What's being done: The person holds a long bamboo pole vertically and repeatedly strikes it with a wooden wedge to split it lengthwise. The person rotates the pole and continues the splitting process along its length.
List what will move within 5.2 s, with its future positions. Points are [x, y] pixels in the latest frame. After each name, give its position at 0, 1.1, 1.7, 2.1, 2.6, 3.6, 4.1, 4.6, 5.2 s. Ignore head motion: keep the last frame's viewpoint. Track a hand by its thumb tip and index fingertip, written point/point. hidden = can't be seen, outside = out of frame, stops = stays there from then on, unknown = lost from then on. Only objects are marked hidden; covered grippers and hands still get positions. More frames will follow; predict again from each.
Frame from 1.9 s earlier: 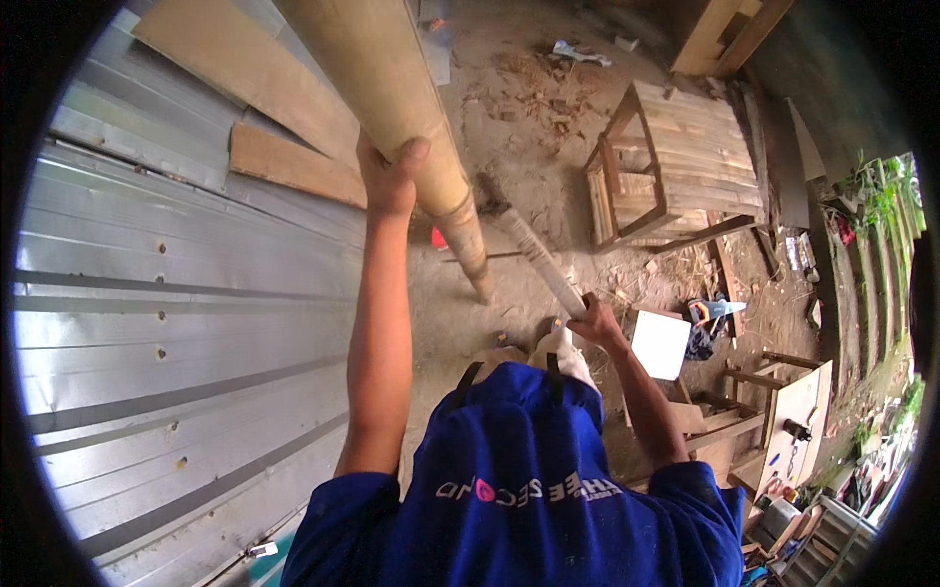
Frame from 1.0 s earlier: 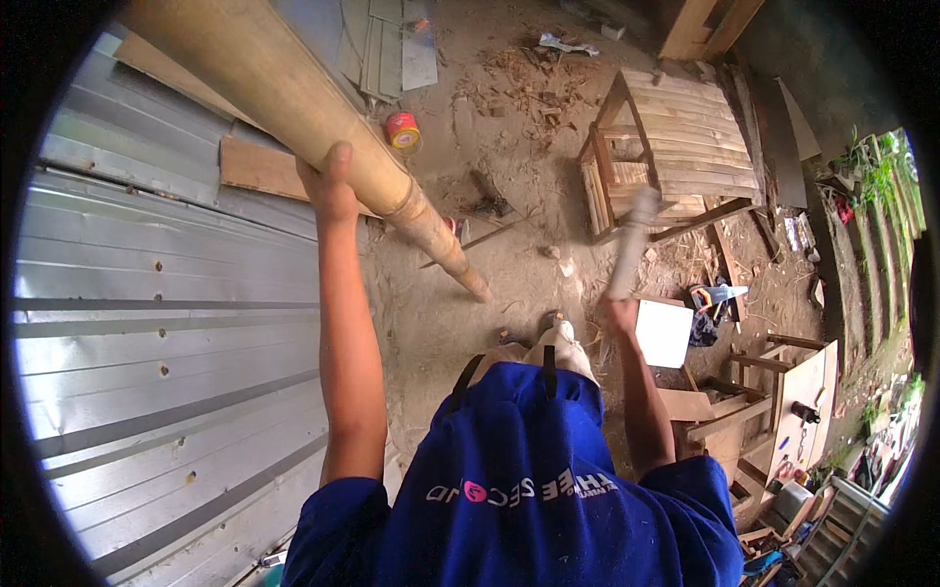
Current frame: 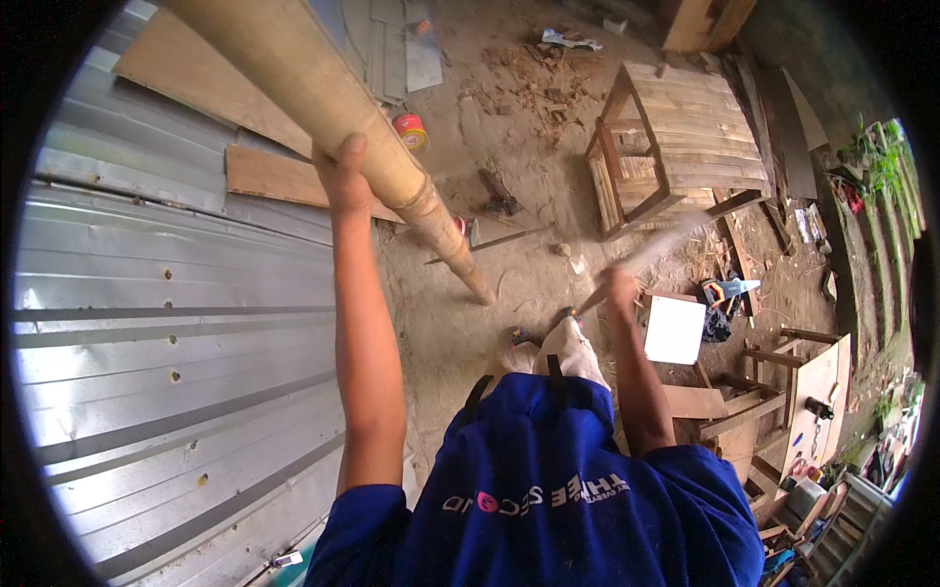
long bamboo pole: [367, 151] [323, 167] [300, 170] [293, 195] [265, 192] [259, 216] [251, 229] [278, 209] [274, 224]
wooden striking plank: [640, 258] [610, 267] [594, 292] [624, 283] [729, 232] [568, 251] [533, 263] [589, 270] [553, 262]
thin dark metal blade: [485, 245] [455, 253] [476, 260] [510, 236] [485, 230] [487, 224] [478, 233] [485, 234] [496, 238]
left hand: [358, 145]/[353, 112] [310, 167]/[308, 134] [313, 139]/[261, 137] [287, 171]/[258, 172] [264, 166]/[243, 169] [257, 188]/[245, 201] [250, 199]/[234, 221] [288, 181]/[263, 207] [279, 196]/[260, 226]
right hand: [606, 275]/[604, 278] [595, 304]/[604, 299] [587, 319]/[597, 323] [598, 318]/[622, 313] [704, 251]/[711, 243] [564, 265]/[570, 261] [541, 269]/[541, 267] [605, 255]/[577, 264] [553, 283]/[546, 287]

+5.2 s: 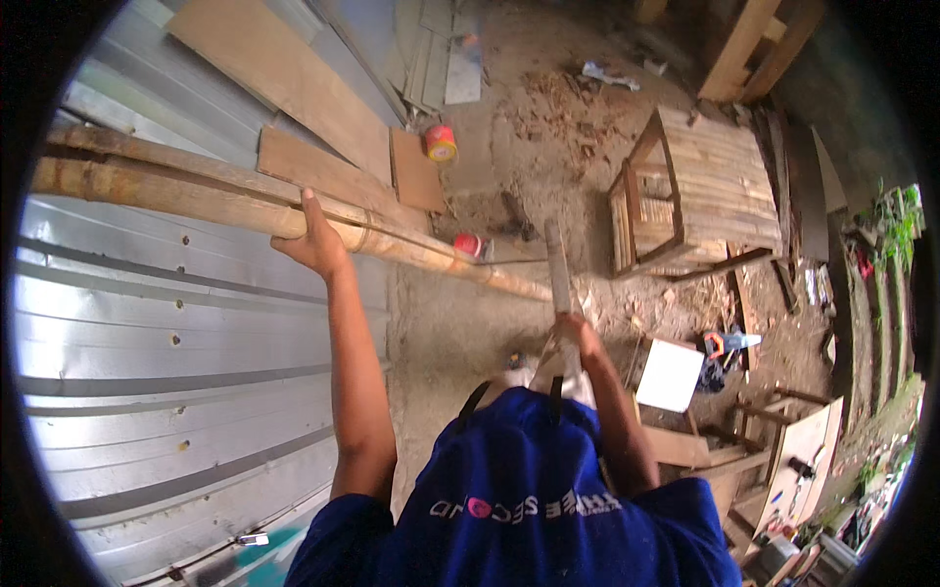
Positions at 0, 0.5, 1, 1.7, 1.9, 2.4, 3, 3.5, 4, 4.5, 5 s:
long bamboo pole: [301, 213] [342, 174] [452, 147] [490, 126] [497, 115] [526, 112] [534, 89] [448, 90] [440, 101] [394, 127] [387, 126]
wooden striking plank: [561, 293] [583, 302] [617, 288] [510, 265] [503, 269] [542, 267] [565, 319] [617, 324] [727, 163] [586, 281] [555, 291]
thin dark metal blade: [511, 263] [520, 263] [524, 239] [569, 227] [578, 218] [585, 198] hidden hidden hidden hidden hidden
left hand: [311, 186]/[287, 212] [347, 158]/[324, 156] [463, 109]/[418, 85] [528, 129]/[499, 107] [530, 117]/[504, 99] [560, 101]/[525, 72] [553, 53]/[497, 37] [478, 64]/[409, 70] [474, 75]/[417, 66] [418, 98]/[374, 100] [407, 106]/[360, 118]
right hand: [558, 313]/[551, 317] [581, 311]/[565, 319] [611, 343]/[627, 315] [538, 308]/[552, 289] [529, 315]/[540, 297] [534, 301]/[547, 287] [589, 351]/[605, 335] [598, 347]/[600, 351] [701, 172]/[709, 168] [573, 286]/[584, 285] [565, 303]/[577, 306]

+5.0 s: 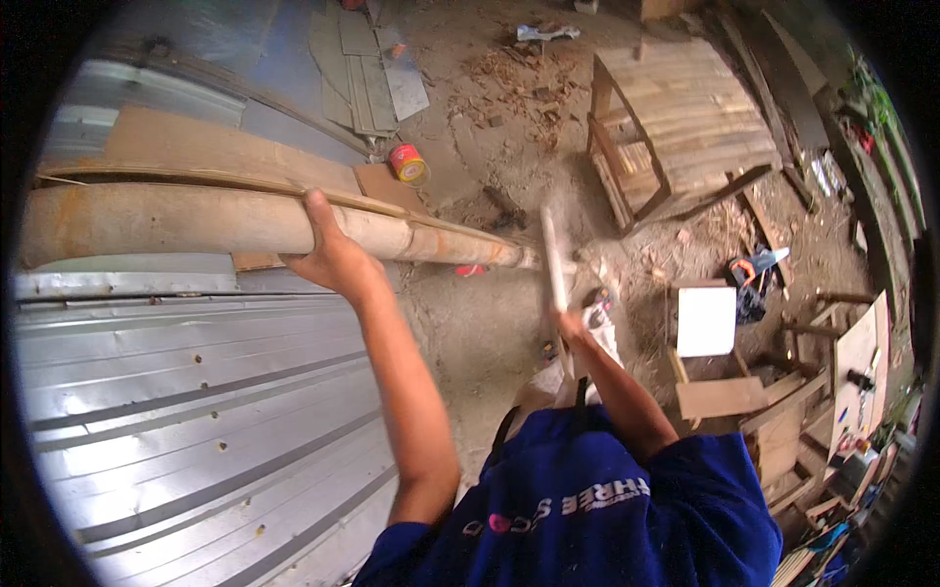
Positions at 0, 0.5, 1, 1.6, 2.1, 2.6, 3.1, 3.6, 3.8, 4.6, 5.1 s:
long bamboo pole: [301, 223] [300, 259] [301, 282] [305, 284] [286, 268] [303, 295] [298, 339] [287, 354] [284, 322] [380, 176] [442, 153]
wooden striking plank: [555, 286] [746, 135] [698, 150] [609, 267] [595, 300] [744, 130] [598, 216] [558, 292] [618, 222] [625, 273] [581, 176]
left hand: [304, 203]/[279, 221] [304, 239]/[275, 240] [280, 271]/[263, 281] [289, 274]/[265, 268] [271, 256]/[251, 235] [290, 275]/[267, 270] [262, 342]/[249, 336] [253, 362]/[252, 346] [263, 346]/[256, 320] [398, 135]/[331, 138] [464, 86]/[381, 100]
right hand: [568, 297]/[583, 294] [679, 205]/[682, 187] [671, 207]/[666, 197] [602, 289]/[599, 293] [577, 335]/[581, 325] [706, 173]/[696, 170] [589, 258]/[589, 265] [552, 314]/[559, 321] [607, 246]/[612, 271] [594, 351]/[605, 329] [563, 278]/[587, 257]

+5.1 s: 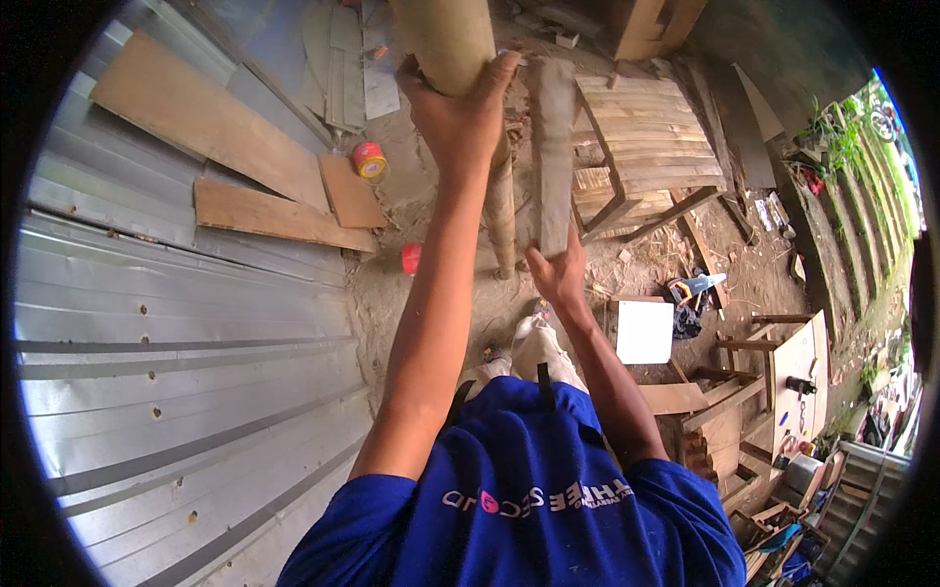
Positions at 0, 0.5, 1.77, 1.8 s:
long bamboo pole: [470, 103] [487, 89] [514, 69] [512, 71]
wooden striking plank: [552, 169] [544, 214] [579, 187] [557, 200]
left hand: [509, 54]/[427, 54] [538, 59]/[460, 51] [564, 62]/[496, 45] [565, 64]/[496, 46]
right hand: [527, 256]/[548, 242] [546, 262]/[563, 249] [578, 218]/[586, 216] [565, 230]/[578, 239]

